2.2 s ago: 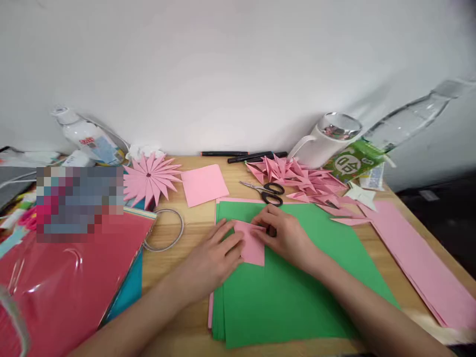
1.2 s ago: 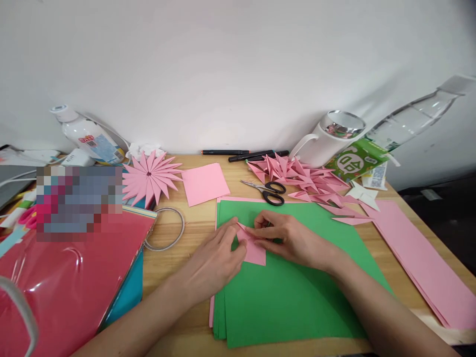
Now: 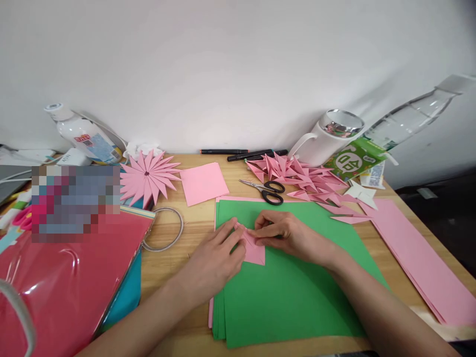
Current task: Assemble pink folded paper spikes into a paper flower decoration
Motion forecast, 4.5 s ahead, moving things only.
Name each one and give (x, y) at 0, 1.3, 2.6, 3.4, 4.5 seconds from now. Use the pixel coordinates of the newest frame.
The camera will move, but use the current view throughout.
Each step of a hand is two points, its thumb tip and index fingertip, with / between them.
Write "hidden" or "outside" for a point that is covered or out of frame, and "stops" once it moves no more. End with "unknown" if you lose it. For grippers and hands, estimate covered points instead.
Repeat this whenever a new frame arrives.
pink origami paper piece: (251, 246) (250, 245) (250, 246) (250, 254) (240, 242)
left hand: (241, 259)/(245, 246) (237, 256)/(248, 240) (240, 251)/(245, 241) (244, 255)/(243, 251) (236, 238)/(235, 238)
right hand: (257, 241)/(248, 244) (258, 237)/(243, 238) (279, 250)/(290, 263) (258, 253)/(259, 243) (248, 239)/(247, 231)

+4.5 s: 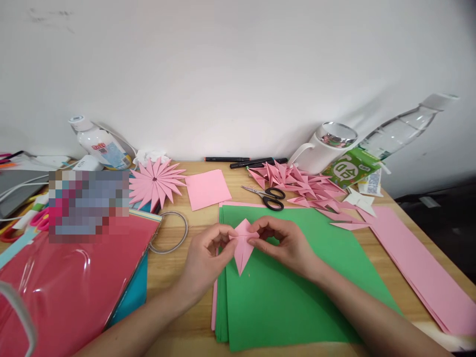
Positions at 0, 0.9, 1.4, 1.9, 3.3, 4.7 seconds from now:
pink origami paper piece: (243, 245) (245, 251) (244, 248) (241, 246) (243, 263) (247, 270)
left hand: (239, 240)/(238, 241) (243, 245)/(237, 244) (241, 245)/(239, 240) (238, 242)/(241, 238) (248, 248)/(242, 254) (252, 253)/(243, 257)
right hand: (250, 241)/(249, 234) (249, 247)/(253, 244) (249, 244)/(247, 238) (250, 240)/(241, 234) (246, 249)/(251, 256) (244, 259)/(254, 258)

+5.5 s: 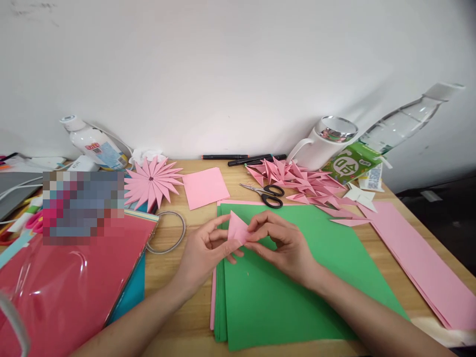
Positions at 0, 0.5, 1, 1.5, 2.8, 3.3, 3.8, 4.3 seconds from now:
pink origami paper piece: (238, 231) (238, 236) (239, 241) (239, 240) (231, 240) (229, 239) (229, 244) (230, 245)
left hand: (243, 238)/(231, 215) (246, 243)/(243, 245) (246, 246)/(244, 254) (247, 246)/(245, 254) (239, 241)/(238, 246) (238, 239)/(238, 235) (235, 243)/(235, 239) (234, 245)/(236, 240)

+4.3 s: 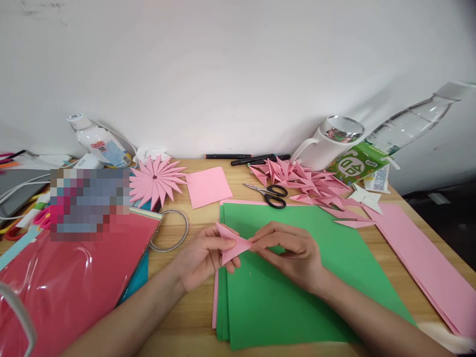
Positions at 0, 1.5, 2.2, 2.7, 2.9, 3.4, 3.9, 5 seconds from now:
pink origami paper piece: (233, 244) (232, 248) (230, 246) (233, 240) (229, 236) (231, 232) (234, 230) (243, 235)
left hand: (237, 245)/(239, 239) (237, 247)/(234, 244) (239, 245)/(231, 225) (248, 244)/(243, 226) (240, 237)/(235, 222) (240, 234)/(233, 223) (244, 240)/(238, 229) (244, 240)/(239, 246)
right hand: (256, 248)/(251, 252) (248, 256)/(246, 245) (227, 236)/(238, 247) (237, 234)/(248, 245) (238, 232)/(243, 245) (239, 235)/(240, 233) (241, 229)/(239, 237) (239, 240)/(244, 238)

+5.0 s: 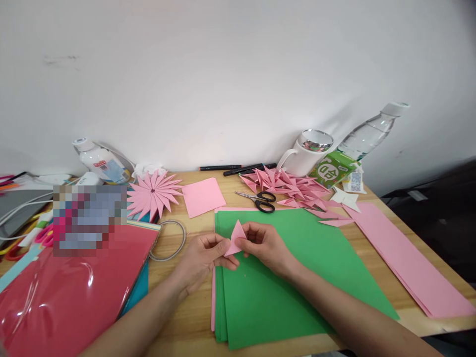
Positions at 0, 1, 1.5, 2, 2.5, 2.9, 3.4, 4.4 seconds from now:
pink origami paper piece: (237, 239) (238, 238) (233, 241) (233, 250) (232, 251) (236, 235) (236, 237) (231, 235)
left hand: (237, 243)/(234, 250) (237, 240)/(231, 261) (236, 239)/(233, 255) (239, 246)/(233, 252) (238, 247)/(234, 251) (237, 239)/(233, 252) (239, 243)/(231, 254) (236, 238)/(233, 243)
right hand: (232, 244)/(237, 242) (233, 242)/(239, 241) (233, 248)/(239, 239) (232, 250)/(235, 247) (233, 253)/(237, 247) (234, 243)/(240, 236) (235, 243)/(239, 234) (233, 244)/(230, 236)

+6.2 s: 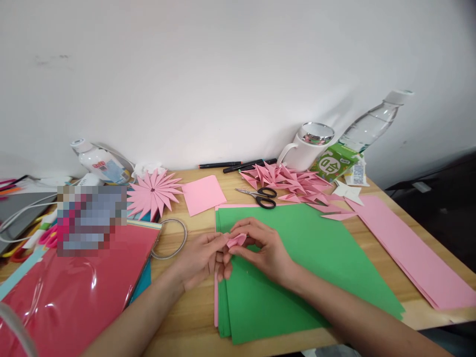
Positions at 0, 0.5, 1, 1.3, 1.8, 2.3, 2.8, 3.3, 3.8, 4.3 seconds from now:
pink origami paper piece: (237, 241) (249, 234) (244, 228) (242, 232) (243, 228) (240, 232) (244, 233) (244, 236) (237, 238) (236, 243)
left hand: (233, 234)/(232, 251) (243, 252)/(238, 239) (228, 227)/(238, 239) (239, 241)/(239, 245) (239, 241)/(235, 233) (233, 236)/(230, 235) (235, 237)/(237, 237) (239, 247)/(237, 246) (242, 253)/(238, 251) (242, 253)/(237, 252)
right hand: (231, 250)/(228, 240) (233, 249)/(244, 241) (235, 232)/(238, 235) (233, 239)/(237, 239) (238, 226)/(238, 233) (236, 232)/(235, 235) (236, 238)/(241, 234) (233, 247)/(238, 243) (235, 246)/(237, 241) (238, 239)/(243, 235)

